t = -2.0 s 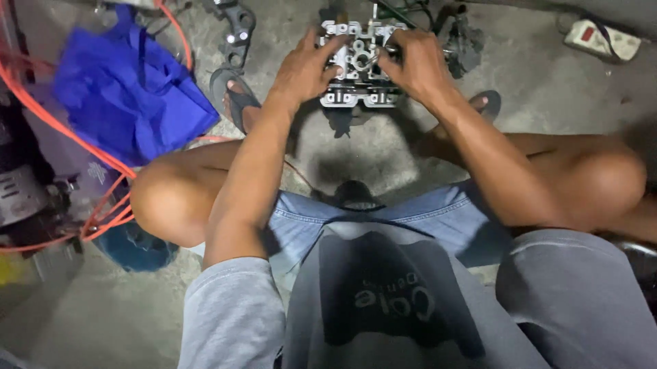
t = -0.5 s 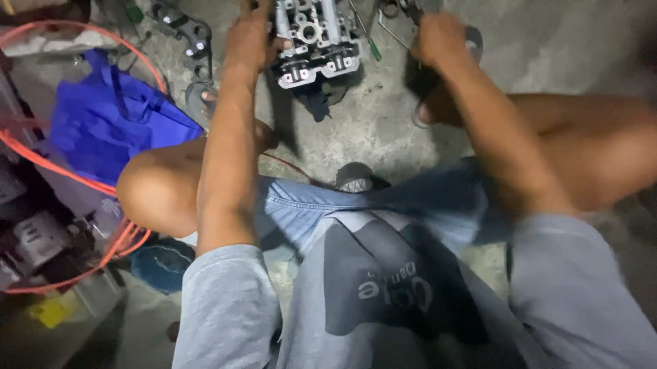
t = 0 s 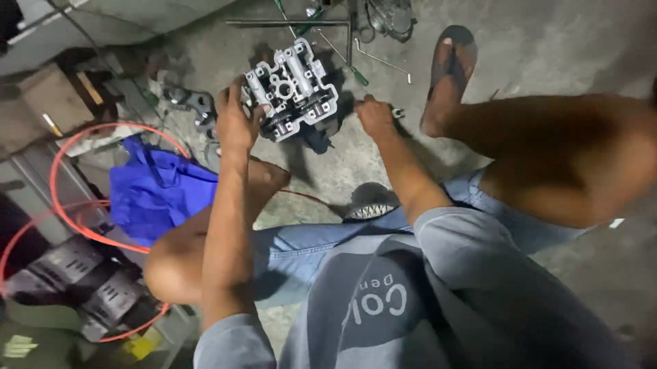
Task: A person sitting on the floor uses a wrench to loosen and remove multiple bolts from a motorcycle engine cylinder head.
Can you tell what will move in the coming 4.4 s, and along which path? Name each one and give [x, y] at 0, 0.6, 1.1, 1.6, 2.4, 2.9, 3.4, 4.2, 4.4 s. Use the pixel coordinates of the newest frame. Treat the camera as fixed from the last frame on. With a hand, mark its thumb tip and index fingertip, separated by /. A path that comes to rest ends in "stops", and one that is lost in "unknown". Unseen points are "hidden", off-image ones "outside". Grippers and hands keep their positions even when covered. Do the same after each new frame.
motorcycle engine cylinder head: [291, 90] [293, 87] [295, 87] [292, 90] [302, 90] [312, 75] stops
silver open-end wrench: [382, 109] hidden hidden hidden [372, 109] [379, 127] [362, 114] [389, 95] [389, 95]
left hand: [267, 106]/[240, 77] [274, 100]/[241, 68] [274, 101]/[244, 69] [275, 98]/[247, 69] [273, 99]/[246, 80] [345, 135]/[345, 128] [359, 117]/[355, 115] [302, 134]/[297, 130] [306, 128]/[297, 127]
right hand: [363, 110]/[365, 110] [342, 88]/[341, 61] [346, 92]/[345, 83] [343, 91]/[347, 91] [367, 110]/[370, 108] [361, 114]/[367, 111] [360, 113]/[365, 111] [380, 93]/[384, 98] [380, 94]/[382, 99]

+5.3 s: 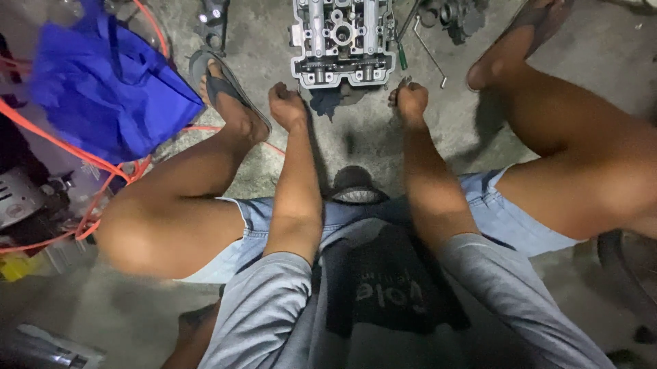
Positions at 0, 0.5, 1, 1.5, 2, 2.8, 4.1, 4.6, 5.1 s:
motorcycle engine cylinder head: [343, 39] [343, 39] outside [331, 10] [326, 22] [332, 20] [333, 7] [331, 13] [328, 18]
silver open-end wrench: [404, 86] outside outside outside outside outside outside outside outside
left hand: [291, 90]/[280, 84] [271, 12]/outside [296, 27]/outside [306, 17]/outside [304, 23]/outside [305, 26]/outside [315, 28]/outside [316, 38]/outside [314, 39]/outside
right hand: [399, 87]/[400, 86] [424, 19]/[435, 5] outside outside outside outside outside outside outside

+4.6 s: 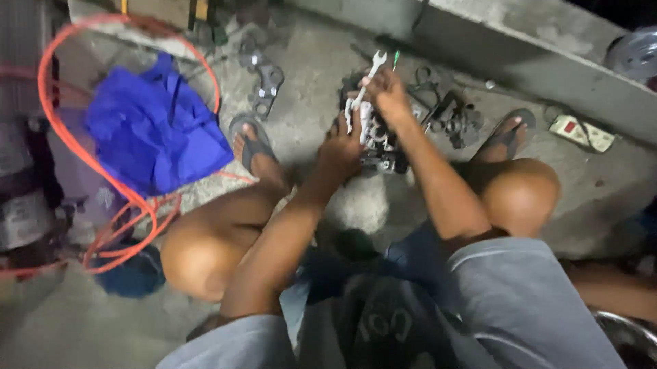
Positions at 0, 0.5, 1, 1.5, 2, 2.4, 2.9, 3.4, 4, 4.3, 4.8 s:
silver open-end wrench: [368, 80] [370, 81] [370, 80] [371, 83] [348, 74] [337, 75] [344, 74] [329, 87] [354, 54] [417, 67] [407, 105]
left hand: [361, 147]/[356, 110] [362, 149]/[351, 114] [368, 154]/[352, 110] [364, 154]/[349, 108] [364, 152]/[353, 107] [364, 148]/[355, 107] [368, 152]/[355, 106] [367, 146]/[357, 106] [366, 150]/[358, 106] [362, 131]/[351, 94] [398, 119]/[393, 99]
right hand: [367, 82]/[374, 68] [367, 82]/[370, 76] [367, 85]/[370, 76] [367, 87]/[370, 79] [348, 80]/[344, 73] [338, 82]/[331, 65] [342, 80]/[336, 73] [330, 91]/[321, 90] [357, 52]/[354, 43] [423, 77]/[432, 70] [413, 128]/[427, 124]

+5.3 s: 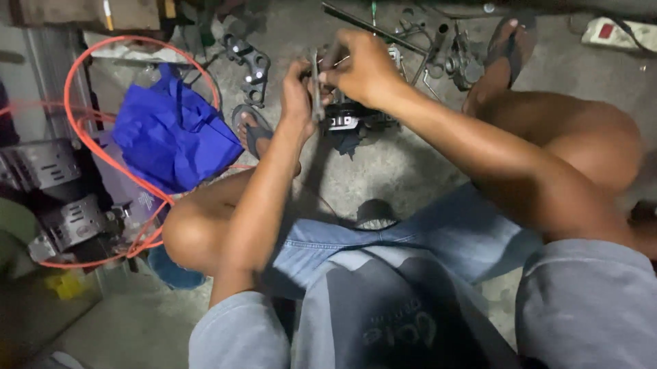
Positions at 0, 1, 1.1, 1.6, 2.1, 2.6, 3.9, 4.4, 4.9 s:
left hand: [303, 62]/[321, 65] [304, 61]/[307, 57] [300, 64]/[304, 60] [314, 66]/[321, 56] [316, 70]/[325, 61] [316, 73]/[325, 64] [315, 80]/[317, 67] [312, 66]/[323, 57] [322, 77]/[323, 66]
right hand: [331, 78]/[334, 68] [340, 108]/[338, 96] [342, 107]/[340, 95] [380, 63]/[374, 41] [378, 62]/[378, 43] [384, 73]/[381, 60] [373, 79]/[364, 47] [371, 68]/[368, 54] [368, 75]/[367, 55]

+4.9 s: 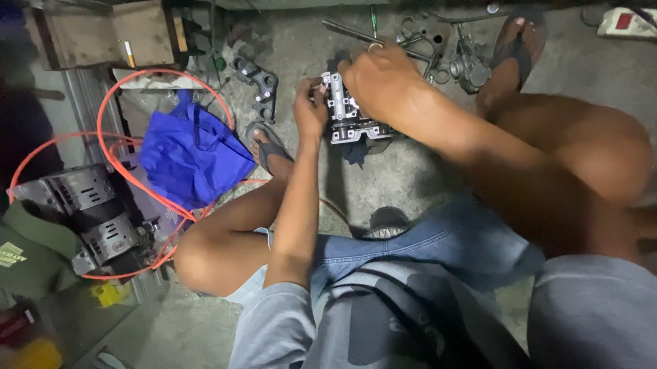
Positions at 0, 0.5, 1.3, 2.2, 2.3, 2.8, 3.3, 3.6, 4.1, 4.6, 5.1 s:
motorcycle engine cylinder head: [356, 110] [356, 110] [356, 110] [289, 119] [293, 115] [292, 108] [293, 109] [298, 110] [316, 114] [303, 112] [305, 112]
silver open-end wrench: hidden hidden hidden [328, 54] [335, 49] [339, 41] [326, 40] [312, 47] [298, 92] [342, 36] [339, 43]
left hand: [322, 92]/[321, 81] [320, 90]/[322, 81] [329, 73]/[327, 75] [315, 85]/[317, 90] [323, 92]/[309, 81] [332, 106]/[310, 80] [333, 104]/[313, 82] [336, 105]/[315, 86] [338, 107]/[333, 97] [342, 101]/[318, 76] [342, 103]/[322, 84]
right hand: [362, 92]/[358, 73] [360, 82]/[359, 79] [443, 81]/[450, 72] [325, 59]/[332, 55] [334, 49]/[335, 33] [339, 43]/[341, 25] [325, 43]/[323, 32] [314, 50]/[304, 40] [296, 98]/[296, 88] [337, 32]/[346, 22] [337, 41]/[344, 32]

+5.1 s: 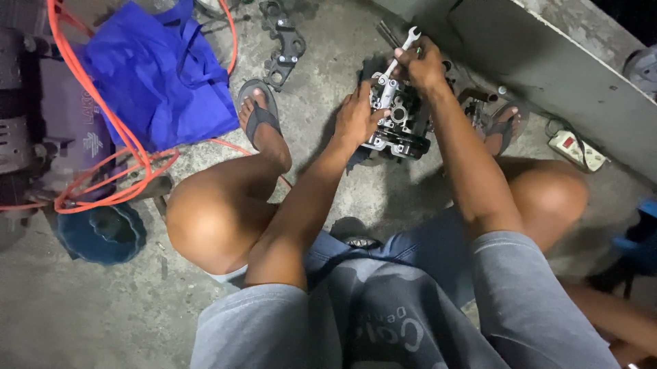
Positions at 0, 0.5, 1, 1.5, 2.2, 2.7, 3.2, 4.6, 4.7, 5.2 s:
silver open-end wrench: [398, 55] [397, 53] [398, 51] [378, 59] [412, 56] [404, 59] [366, 79] [377, 61] [366, 79] [411, 55]
right hand: [399, 53]/[408, 48] [396, 49]/[405, 42] [398, 48]/[406, 30] [376, 61]/[374, 45] [415, 52]/[425, 41] [407, 55]/[412, 42] [367, 79]/[360, 72] [379, 65]/[375, 46] [370, 81]/[359, 74] [414, 58]/[416, 52]

